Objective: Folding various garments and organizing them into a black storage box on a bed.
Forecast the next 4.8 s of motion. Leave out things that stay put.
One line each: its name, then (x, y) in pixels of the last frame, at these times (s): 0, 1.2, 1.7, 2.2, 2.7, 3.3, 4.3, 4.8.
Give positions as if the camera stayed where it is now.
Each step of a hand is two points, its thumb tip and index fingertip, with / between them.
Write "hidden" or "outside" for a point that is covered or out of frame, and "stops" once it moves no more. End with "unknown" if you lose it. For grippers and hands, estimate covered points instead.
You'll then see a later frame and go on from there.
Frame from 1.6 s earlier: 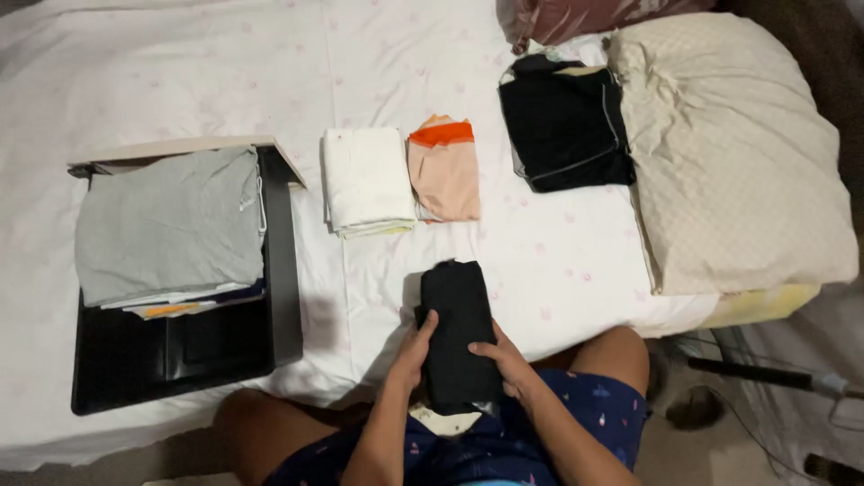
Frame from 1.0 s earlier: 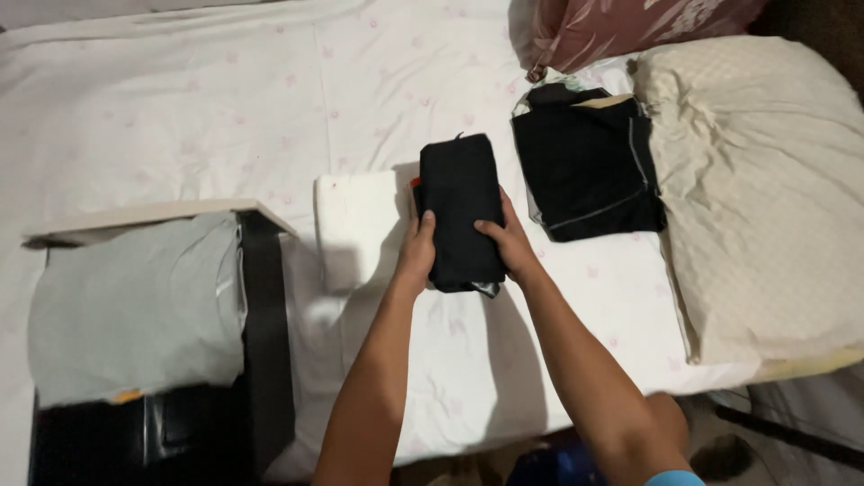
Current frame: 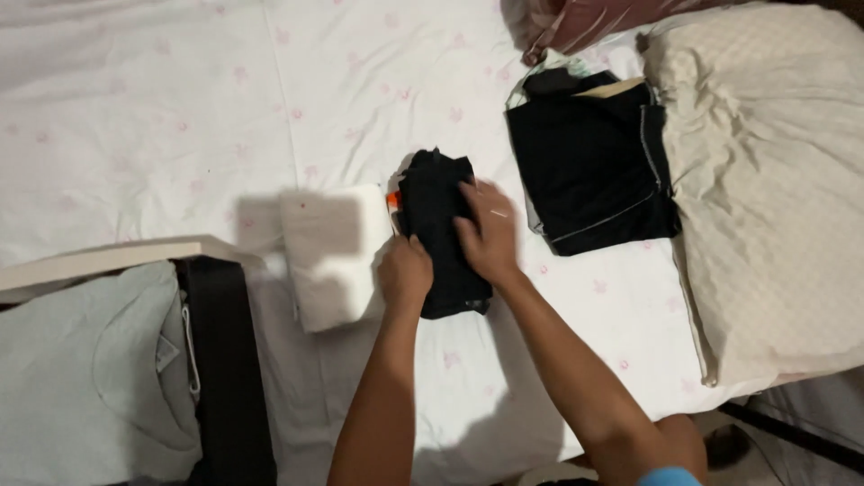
black shorts with gray stitching: (591, 167) (560, 380) (534, 425) (515, 422) (503, 427) (482, 401) (476, 395) (471, 432)
left hand: (412, 232)/(411, 250) (457, 436)/(451, 428) outside outside (467, 482)/(458, 458) (419, 408)/(418, 414) (442, 403)/(402, 409) (414, 440)/(399, 420)
right hand: (458, 218)/(463, 179) outside/(544, 456) outside outside/(570, 460) (589, 469)/(569, 435) (532, 405)/(541, 366) (522, 373)/(549, 337) (513, 408)/(539, 366)

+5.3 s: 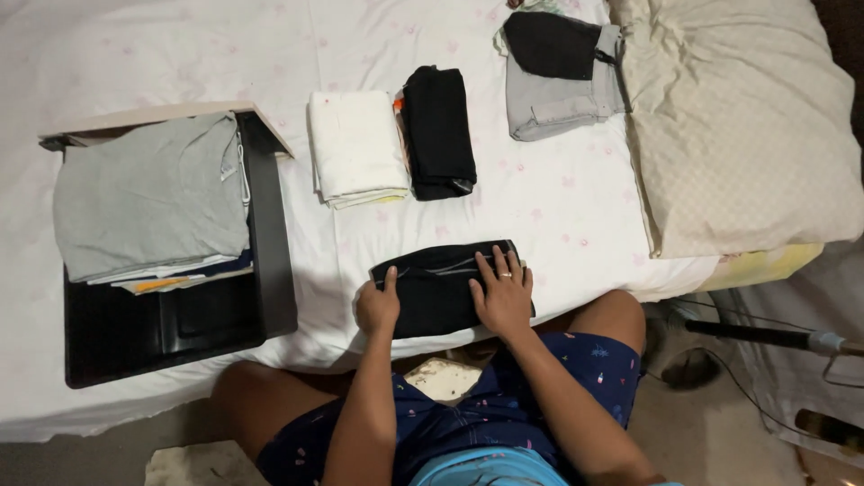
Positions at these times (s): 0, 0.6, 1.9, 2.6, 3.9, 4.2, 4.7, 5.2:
plain black folded garment: (439, 132) (439, 132) (439, 132) (439, 132) (489, 148) (573, 203) stops
peach underwear with orange waistband: (398, 107) (398, 107) (398, 107) (398, 107) (398, 107) (398, 107) (398, 107) (413, 90)
left hand: (392, 268)/(381, 290) (395, 267)/(381, 288) (384, 270)/(375, 284) (378, 276)/(378, 298) (374, 258)/(379, 279) stops
right hand: (473, 279)/(478, 254) (472, 278)/(478, 254) (488, 284)/(497, 259) (471, 165)/(485, 159) (504, 162)/(507, 141) (590, 212)/(592, 202) (514, 165)/(526, 146) (440, 150)/(447, 146)

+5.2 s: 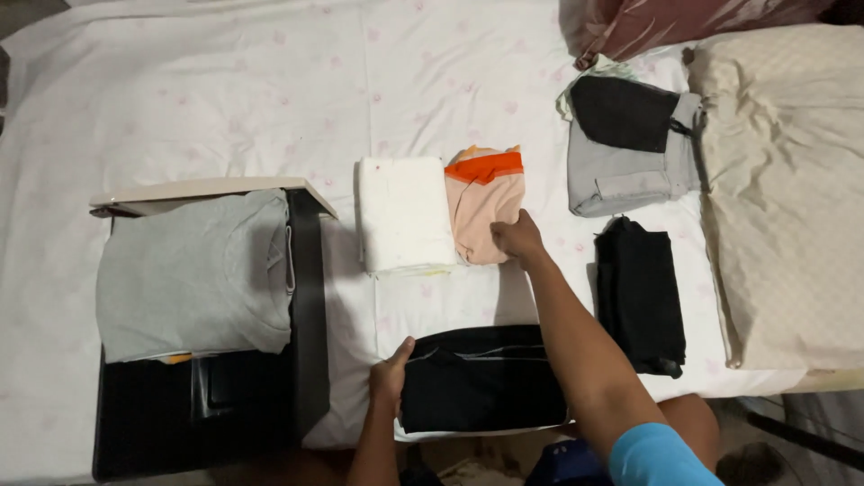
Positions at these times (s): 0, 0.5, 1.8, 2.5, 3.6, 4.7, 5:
plain black folded garment: (640, 297) (640, 297) (640, 297) (640, 297) (660, 325) (478, 400) (473, 396)
peach underwear with orange waistband: (486, 203) (567, 322) (478, 444) (487, 450) (487, 452) outside (438, 475)
black shorts with gray stitching: (481, 379) (484, 376) (500, 429) (485, 347) (508, 356) (491, 354) (494, 348)
left hand: (413, 338)/(413, 361) (416, 338)/(403, 358) (447, 385)/(428, 370) (457, 396)/(404, 380) (442, 389)/(429, 376) (435, 406)/(415, 402) (426, 374)/(384, 377)
right hand: (495, 227)/(501, 220) (570, 282)/(569, 256) (517, 371)/(528, 334) (505, 410)/(513, 369) (693, 341)/(737, 307) (548, 391)/(566, 349) (491, 402)/(497, 363)

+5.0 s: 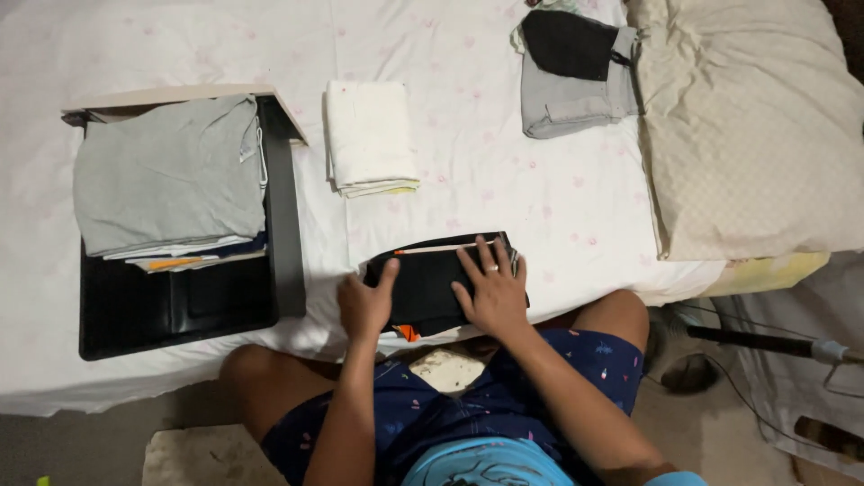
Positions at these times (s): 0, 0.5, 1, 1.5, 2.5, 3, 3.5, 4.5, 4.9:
plain black folded garment: (440, 289) (435, 283) (439, 285) (441, 294) (467, 125) (460, 123) stops
peach underwear with orange waistband: (406, 331) (411, 325) (408, 329) (426, 253) (430, 129) stops
black shorts with gray stitching: (456, 239) (452, 234) (451, 235) (451, 243) (422, 125) (414, 112) stops
gray shorts with black panel: (578, 74) (578, 74) (578, 74) (578, 74) (578, 74) (578, 76) (579, 91) (571, 238) (558, 300)
left hand: (395, 261)/(358, 277) (407, 266)/(372, 282) (410, 267)/(374, 273) (410, 279)/(383, 279) (467, 138)/(463, 174) (444, 165)/(452, 195) (445, 263)/(436, 268) (418, 328)/(413, 341) (462, 298)/(467, 319)
right hand: (455, 283)/(459, 250) (451, 288)/(461, 251) (473, 276)/(520, 238) (472, 281)/(499, 259) (441, 97)/(425, 73) (553, 142)/(547, 101) (585, 136)/(571, 111) (586, 281)/(596, 267) (586, 332)/(580, 325)

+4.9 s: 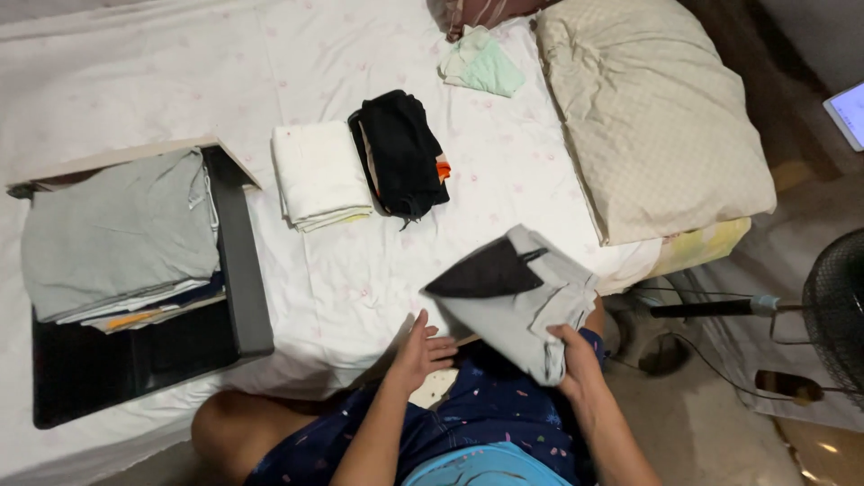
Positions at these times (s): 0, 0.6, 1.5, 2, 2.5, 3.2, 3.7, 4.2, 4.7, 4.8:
gray shorts with black panel: (516, 297) (432, 281) (372, 297) (365, 301) (363, 301) (409, 302) (406, 301) (419, 292) (411, 279) (410, 279)
left hand: (425, 309)/(436, 331) (357, 325)/(338, 315) (363, 343)/(356, 330) (362, 319)/(343, 323) (361, 323)/(354, 327) (351, 353)/(356, 358) (352, 344)/(354, 334) (360, 333)/(360, 319) (346, 279)/(349, 294) (347, 277)/(349, 291)
right hand: (543, 321)/(538, 317) (497, 295)/(492, 266) (391, 340)/(389, 287) (353, 336)/(349, 307) (351, 397)/(355, 311) (505, 324)/(485, 286) (473, 309)/(451, 307) (495, 293)/(479, 280) (460, 245)/(469, 245) (457, 241)/(468, 241)

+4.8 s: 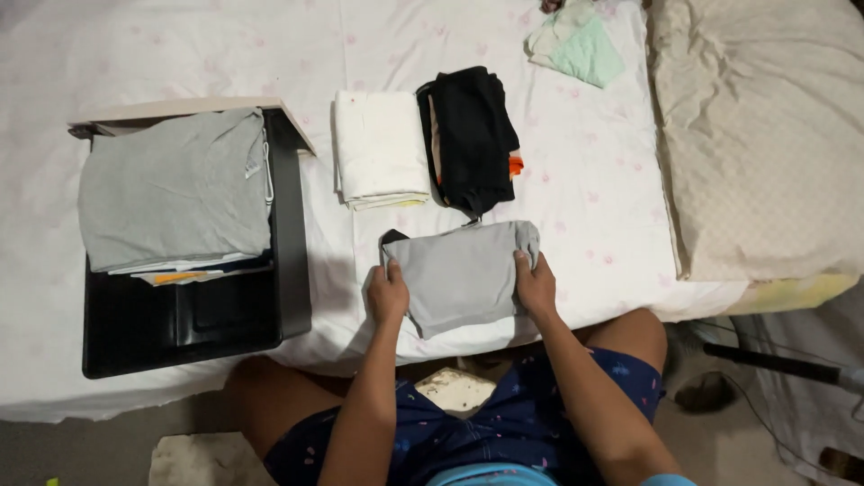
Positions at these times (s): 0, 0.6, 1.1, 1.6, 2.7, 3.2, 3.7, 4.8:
gray shorts with black panel: (459, 277) (514, 246) (480, 277) (468, 274) (464, 313) (462, 317) (463, 326) (554, 165)
left hand: (393, 264)/(393, 277) (406, 244)/(391, 252) (421, 266)/(404, 269) (476, 314)/(473, 314) (404, 289)/(395, 295) (394, 316)/(394, 317) (396, 313)/(394, 312) (425, 251)/(422, 258)
right hand: (519, 248)/(528, 247) (589, 257)/(600, 239) (531, 273)/(551, 256) (501, 231)/(501, 197) (466, 349)/(450, 321) (481, 307)/(484, 271) (460, 324)/(455, 290) (566, 158)/(577, 152)

